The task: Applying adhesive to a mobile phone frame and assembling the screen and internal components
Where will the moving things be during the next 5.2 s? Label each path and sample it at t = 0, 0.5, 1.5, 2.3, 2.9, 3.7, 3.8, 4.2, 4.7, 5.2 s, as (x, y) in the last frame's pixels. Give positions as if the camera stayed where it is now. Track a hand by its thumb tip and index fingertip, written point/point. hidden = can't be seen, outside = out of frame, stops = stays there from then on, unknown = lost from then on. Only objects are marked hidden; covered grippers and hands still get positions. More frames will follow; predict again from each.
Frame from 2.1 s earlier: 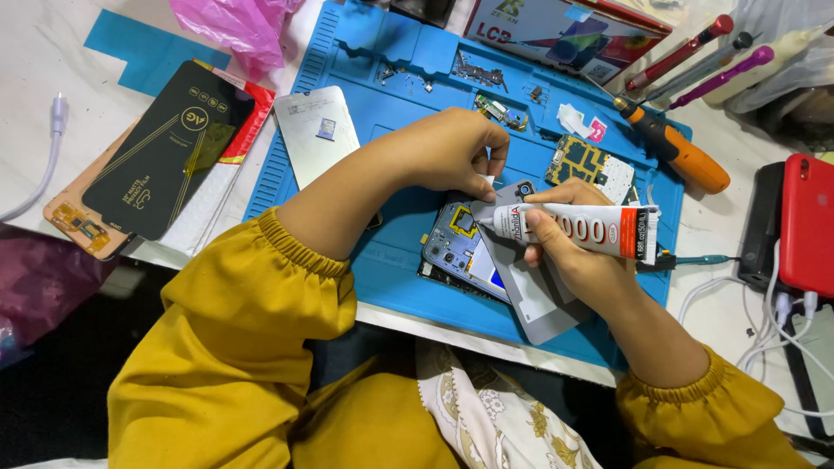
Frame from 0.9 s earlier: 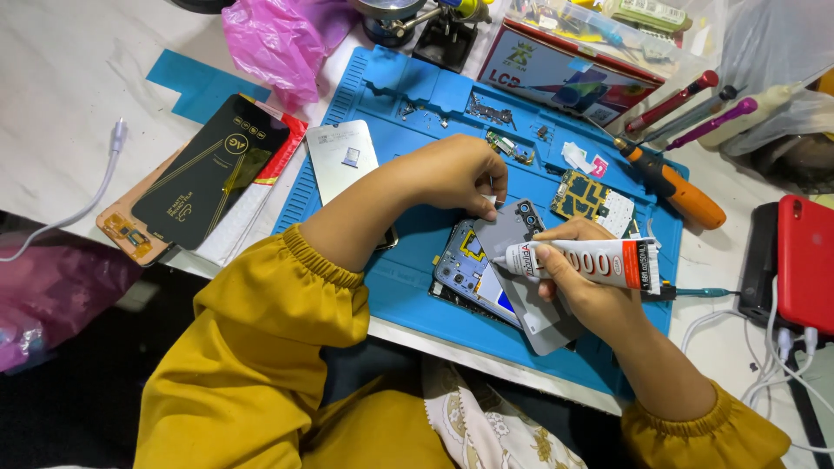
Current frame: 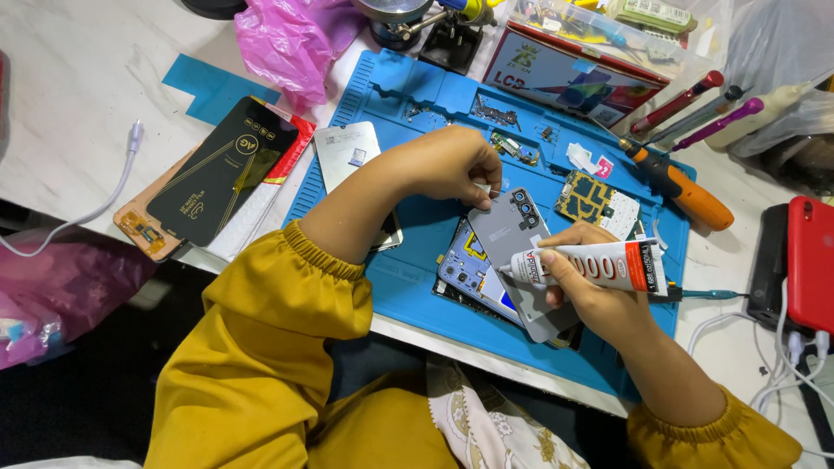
white B-7000 glue tube: (588, 267) (593, 270) (590, 280) (591, 285) (594, 294) (605, 288) (614, 285) (620, 279) (636, 271) (640, 272)
grey phone back cover: (524, 266) (519, 261) (507, 246) (499, 237) stops
small white glue cap: (482, 189) (477, 182) (464, 171) (459, 164) (456, 161) stops
left hand: (484, 206)/(490, 195) (480, 200)/(482, 187) (467, 194)/(473, 181) (462, 186)/(467, 173) (460, 184)/(464, 171) (457, 182)/(464, 168) (458, 182)/(462, 168) (455, 178)/(460, 166) stops
right hand: (552, 250)/(545, 244) (548, 258)/(539, 253) (538, 271)/(533, 272) (541, 277)/(535, 278) (544, 285)/(537, 285) (555, 281)/(548, 286) (561, 278)/(555, 282) (572, 272)/(567, 274) (592, 264)/(583, 263) (594, 263)/(586, 261)

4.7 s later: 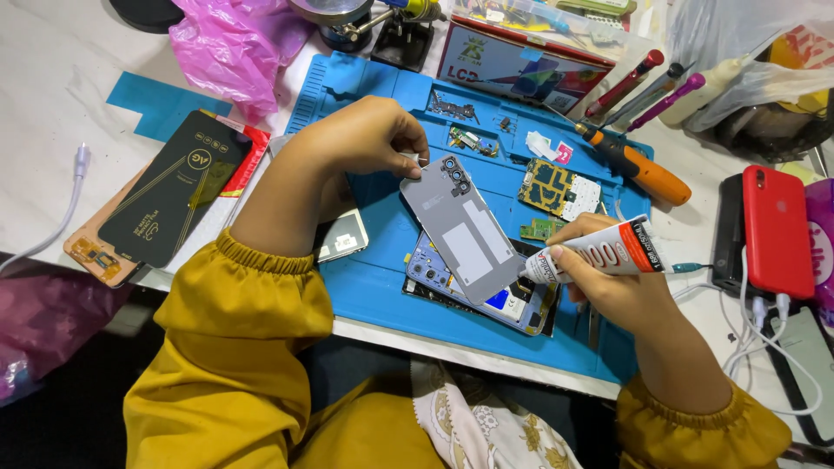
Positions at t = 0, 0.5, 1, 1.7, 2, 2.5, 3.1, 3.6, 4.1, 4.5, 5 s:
white B-7000 glue tube: (596, 254) (599, 255) (644, 242) (630, 229) (625, 226) (630, 225) (622, 221) (633, 230) (620, 237) (615, 240) (616, 245)
grey phone back cover: (461, 228) (461, 230) (469, 233) (490, 243) (489, 241) (484, 250) (483, 279) stops
small white glue cap: (410, 158) (411, 156) (419, 158) hidden hidden hidden (466, 192) (472, 200) stops
left hand: (416, 174)/(418, 158) (417, 178)/(418, 160) (424, 183)/(427, 169) (460, 176)/(461, 174) (467, 176)/(462, 175) (470, 183)/(461, 184) (478, 209)/(474, 207) (489, 216)/(481, 219) (489, 215)/(482, 214) stops
right hand: (554, 251)/(545, 251) (556, 250)/(549, 249) (600, 220)/(599, 209) (595, 206)/(595, 198) (589, 205)/(588, 198) (583, 210)/(595, 193) (586, 200)/(594, 192) (590, 207)/(600, 198) (581, 214)/(587, 205) (578, 217)/(583, 207) (575, 220)/(580, 211)

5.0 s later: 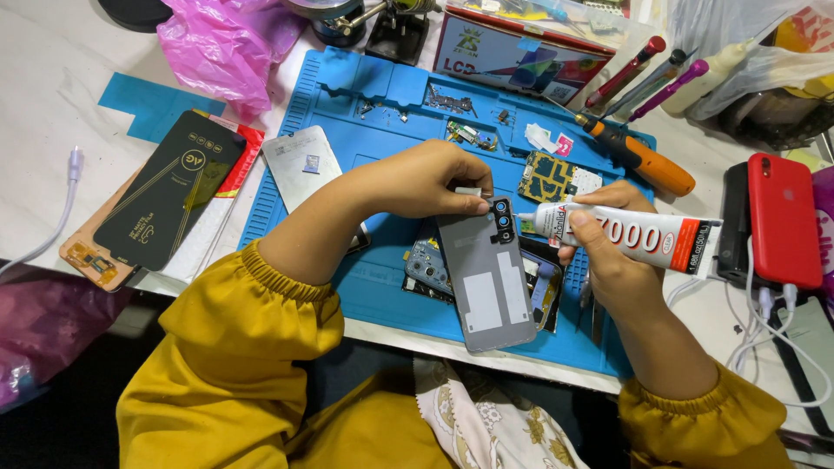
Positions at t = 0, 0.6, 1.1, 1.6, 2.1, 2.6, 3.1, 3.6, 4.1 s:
white B-7000 glue tube: (620, 236) (621, 234) (617, 238) (614, 242) (614, 243) (610, 245) stops
grey phone back cover: (486, 275) (485, 278) (481, 271) (478, 265) (478, 268) (474, 260) stops
small white glue cap: (468, 191) (468, 193) (464, 186) (459, 181) (460, 184) (453, 176) stops
left hand: (485, 205)/(479, 205) (487, 207)/(477, 207) (483, 199)/(475, 198) (479, 194)/(469, 193) (479, 197)/(470, 195) (475, 188)/(464, 187) stops
right hand: (577, 212)/(582, 201) (581, 209)/(585, 196) (575, 214)/(578, 202) (570, 220)/(572, 210) (571, 220)/(573, 209) (567, 226)/(566, 218) (566, 225)/(565, 217) (561, 231)/(559, 223) (563, 233)/(561, 224)

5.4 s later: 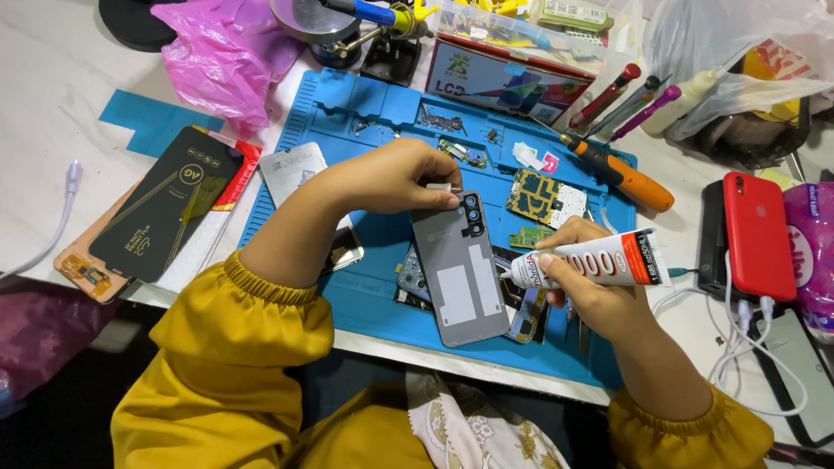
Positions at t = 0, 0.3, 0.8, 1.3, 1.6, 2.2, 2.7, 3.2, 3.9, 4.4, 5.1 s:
white B-7000 glue tube: (589, 263) (583, 265) (583, 266) (598, 262) (597, 263) (607, 258) (591, 263) (586, 262) (577, 269) stops
right hand: (544, 253)/(535, 249) (542, 261)/(534, 257) (542, 262)/(535, 259) (550, 256)/(544, 248) (549, 256)/(545, 245) (559, 250)/(559, 239) (548, 254)/(546, 239) (540, 258)/(536, 250) (536, 269)/(530, 264) (537, 272)/(531, 270) (541, 279)/(533, 278)

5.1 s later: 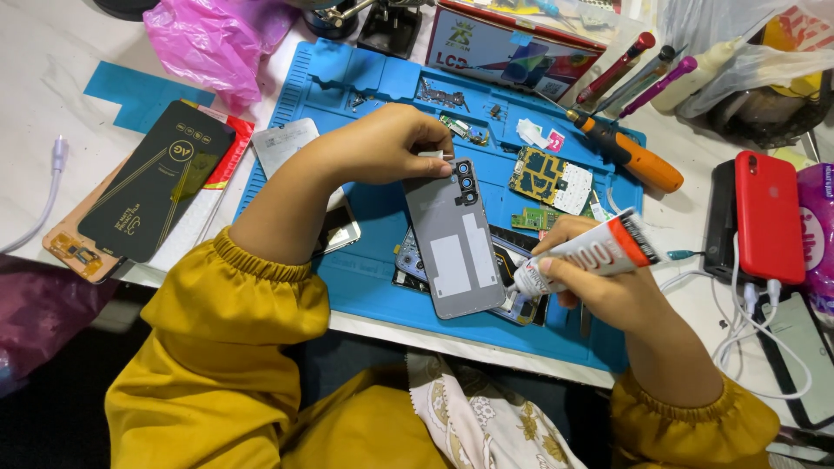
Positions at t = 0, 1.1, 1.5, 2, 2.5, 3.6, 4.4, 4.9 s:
white B-7000 glue tube: (584, 255) (539, 227) (533, 240) (526, 240) (531, 248) (551, 230) (532, 234) (533, 235)
grey phone back cover: (453, 240) (506, 293) stops
left hand: (448, 167)/(440, 163) (454, 187)/(447, 180) (460, 224)/(453, 187) (464, 228)/(458, 187) (461, 237)/(459, 193) (443, 311)/(486, 265) (442, 306)/(479, 271) (439, 310)/(478, 270)
right hand: (544, 261)/(535, 261) (496, 224)/(496, 214) (496, 231)/(495, 222) (489, 234)/(483, 224) (488, 242)/(483, 234) (506, 226)/(506, 216) (495, 227)/(490, 223) (495, 226)/(489, 220)

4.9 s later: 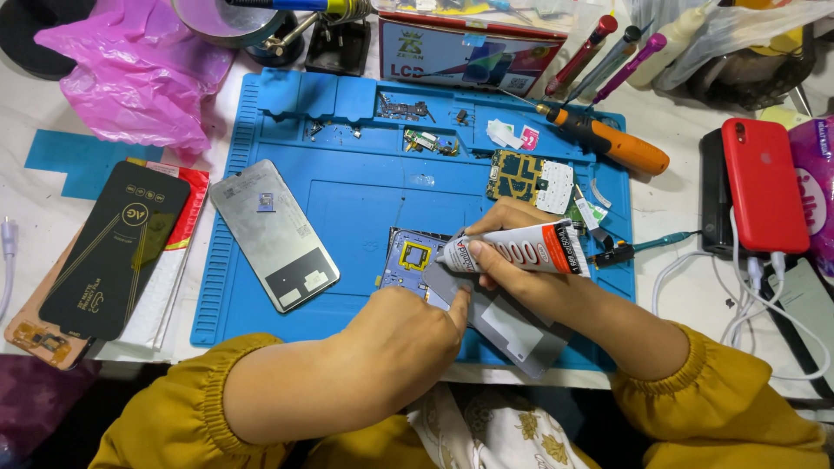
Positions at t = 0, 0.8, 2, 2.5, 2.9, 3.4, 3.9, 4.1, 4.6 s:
white B-7000 glue tube: (515, 251) (531, 235) (548, 223) (592, 210) (690, 147) (593, 194) stops
left hand: (431, 337)/(466, 288) (427, 338)/(467, 288) (425, 336)/(468, 288) (431, 314)/(455, 312) (433, 187)/(462, 183) (466, 194)/(466, 181) (471, 200)/(471, 194) stops
right hand: (473, 248)/(467, 240) (489, 227)/(488, 222) (503, 214)/(503, 213) (545, 196)/(549, 188) (669, 150)/(670, 95) (575, 197)/(558, 155) (568, 198)/(555, 160) (574, 196)/(560, 159) (576, 197)/(562, 160)

